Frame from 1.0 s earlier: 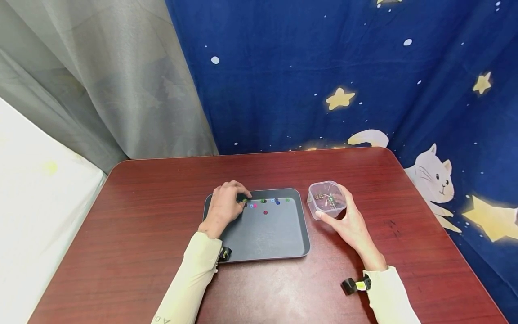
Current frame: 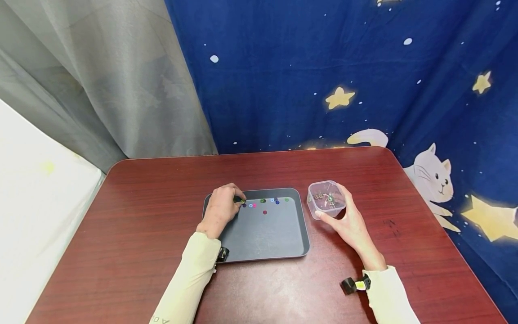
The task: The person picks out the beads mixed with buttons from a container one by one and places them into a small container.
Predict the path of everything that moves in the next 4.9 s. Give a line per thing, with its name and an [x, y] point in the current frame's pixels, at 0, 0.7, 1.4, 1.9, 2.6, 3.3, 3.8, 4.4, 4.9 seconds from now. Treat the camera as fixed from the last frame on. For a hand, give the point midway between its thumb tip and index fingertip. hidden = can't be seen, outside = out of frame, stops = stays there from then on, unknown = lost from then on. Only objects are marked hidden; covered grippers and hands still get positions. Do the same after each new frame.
small green bead: [244, 202] [244, 201] [248, 199] [252, 195] [262, 190] [271, 190] [275, 189] [279, 190] [283, 190]
left hand: [237, 202] [239, 203] [244, 201] [246, 196] [257, 191] [266, 191] [270, 191] [275, 193] [279, 193]

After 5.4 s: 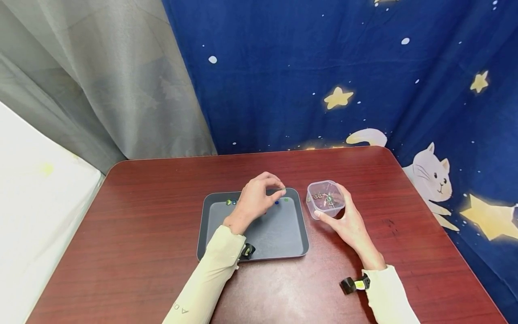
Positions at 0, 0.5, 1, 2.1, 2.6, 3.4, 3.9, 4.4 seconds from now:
small green bead: [285, 189] [289, 190] [292, 191] [302, 193] [306, 193] [311, 195] [314, 196] [315, 198]
left hand: [280, 192] [283, 192] [288, 193] [297, 195] [300, 195] [306, 196] [309, 198] [310, 200]

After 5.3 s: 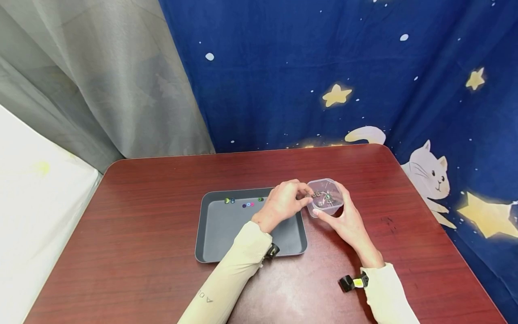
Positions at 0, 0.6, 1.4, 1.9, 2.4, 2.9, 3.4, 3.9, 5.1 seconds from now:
left hand: [308, 199] [307, 198] [301, 193] [286, 193] [279, 193] [273, 192] [268, 191] [260, 189] [247, 196]

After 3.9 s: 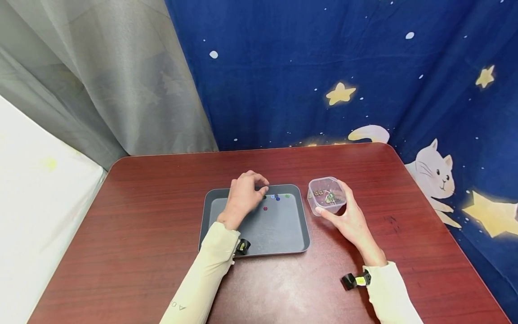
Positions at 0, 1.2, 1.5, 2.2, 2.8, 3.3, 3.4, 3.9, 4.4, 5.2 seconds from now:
left hand: [263, 188] [251, 194] [247, 195] [239, 197] [231, 199] [225, 200] [227, 200] [226, 200] [229, 199] [234, 194]

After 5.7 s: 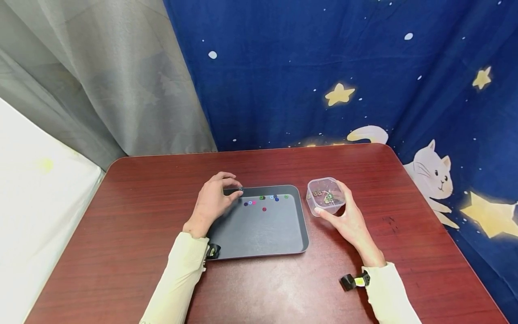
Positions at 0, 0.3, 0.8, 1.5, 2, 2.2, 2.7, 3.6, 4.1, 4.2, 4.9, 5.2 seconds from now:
small blue bead: [241, 190] [245, 188] [252, 187] [258, 186] [264, 185] [267, 185] [270, 185] [276, 185] [280, 184] [282, 184] [288, 184] [291, 185]
left hand: [237, 191] [241, 190] [247, 189] [254, 188] [260, 187] [263, 187] [266, 187] [273, 188] [276, 186] [278, 186] [285, 186] [288, 187]

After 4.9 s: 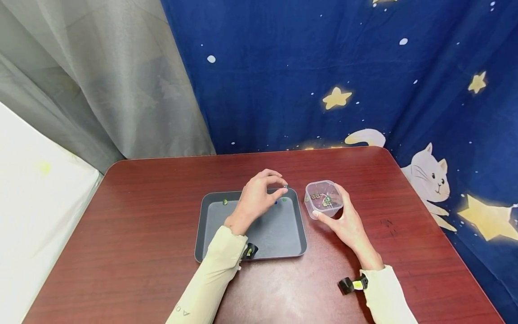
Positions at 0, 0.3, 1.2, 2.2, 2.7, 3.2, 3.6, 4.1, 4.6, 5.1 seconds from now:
small blue bead: [286, 187] [289, 188] [299, 191] [308, 195] [313, 198] [313, 200] [313, 200] [313, 201] hidden hidden
left hand: [283, 189] [286, 190] [294, 193] [305, 197] [309, 201] stops

